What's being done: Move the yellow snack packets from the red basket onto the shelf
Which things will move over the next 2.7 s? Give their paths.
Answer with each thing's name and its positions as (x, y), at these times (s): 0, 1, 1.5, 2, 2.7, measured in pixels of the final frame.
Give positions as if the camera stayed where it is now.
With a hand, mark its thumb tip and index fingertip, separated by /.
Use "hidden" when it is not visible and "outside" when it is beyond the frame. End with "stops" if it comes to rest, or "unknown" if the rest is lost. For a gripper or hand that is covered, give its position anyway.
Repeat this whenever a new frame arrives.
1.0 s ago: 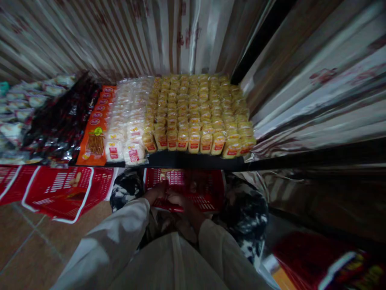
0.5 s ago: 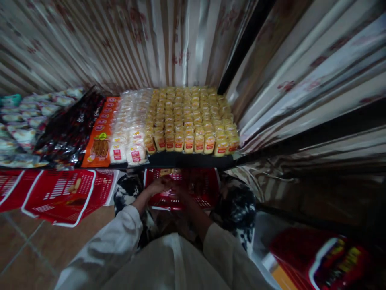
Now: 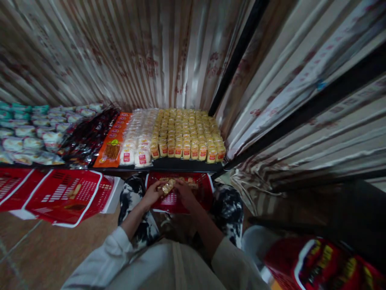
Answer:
yellow snack packet: (168, 186) (158, 181) (157, 178) (158, 162) (157, 154)
left hand: (167, 191)/(168, 183) (152, 184)/(158, 183) (152, 178)/(150, 173) (156, 166)/(157, 155) (154, 155)/(156, 147)
right hand: (173, 184)/(173, 180) (162, 176)/(163, 174) (161, 181)/(164, 177) (158, 172)/(159, 162) (159, 162)/(159, 155)

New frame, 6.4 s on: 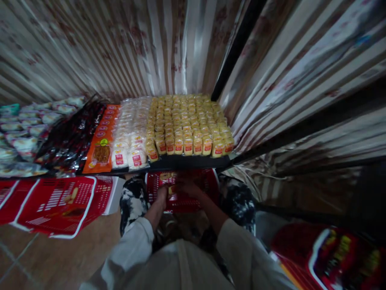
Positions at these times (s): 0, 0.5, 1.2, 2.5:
yellow snack packet: (171, 191) (171, 184) (170, 162) (162, 152)
left hand: (172, 187)/(173, 186) (167, 188)/(167, 184) (157, 173)/(157, 166) (150, 163)/(149, 152)
right hand: (177, 187)/(176, 184) (176, 185)/(178, 178) (169, 167)/(171, 158) (165, 163)/(160, 155)

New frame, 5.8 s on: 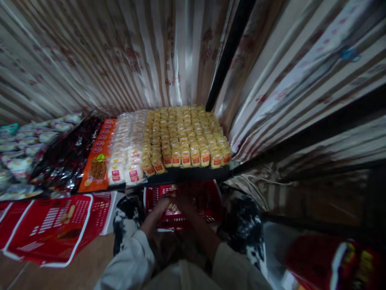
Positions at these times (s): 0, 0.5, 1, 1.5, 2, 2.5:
yellow snack packet: (173, 196) (175, 201) (174, 188) (171, 166) stops
left hand: (174, 200)/(177, 198) (173, 207)/(173, 200) (170, 198)/(168, 187) (168, 186)/(170, 177) (168, 185)/(171, 173) (153, 183)/(148, 169)
right hand: (172, 198)/(170, 189) (180, 198)/(179, 189) (176, 191)/(176, 179) (173, 170)/(172, 161) (175, 173)/(173, 165) (175, 177)/(171, 166)

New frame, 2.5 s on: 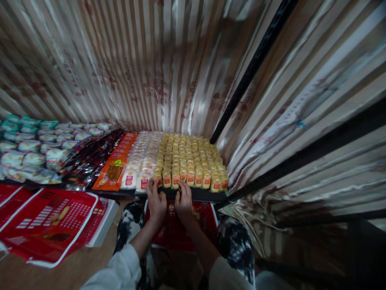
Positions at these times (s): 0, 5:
right hand: (179, 192)/(177, 181) (177, 245)/(179, 241)

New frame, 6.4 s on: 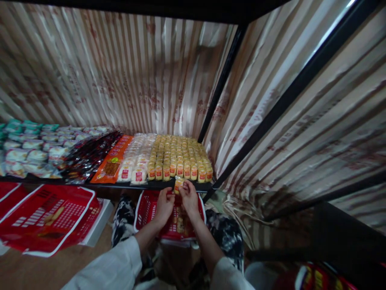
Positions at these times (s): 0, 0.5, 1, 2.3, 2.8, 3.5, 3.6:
yellow snack packet: (179, 185) (175, 175) (174, 174) stops
left hand: (173, 196)/(172, 189) (172, 192)/(173, 185) (169, 186)/(170, 178) (159, 182)/(156, 169) (157, 184)/(156, 172) (154, 186)/(157, 174) (154, 187)/(157, 175)
right hand: (181, 188)/(184, 182) (177, 177)/(179, 173) (177, 174)/(178, 170) (175, 178)/(174, 176) (171, 179)/(170, 176) (166, 183)/(161, 173) (166, 182)/(162, 172)

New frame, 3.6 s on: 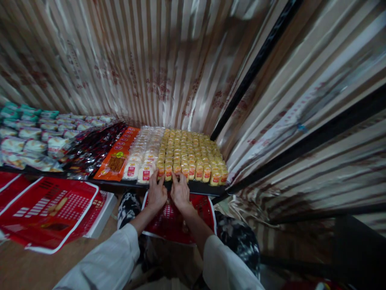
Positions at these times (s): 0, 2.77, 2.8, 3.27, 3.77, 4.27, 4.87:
yellow snack packet: hidden hidden hidden hidden (178, 204) (185, 204) (199, 187)

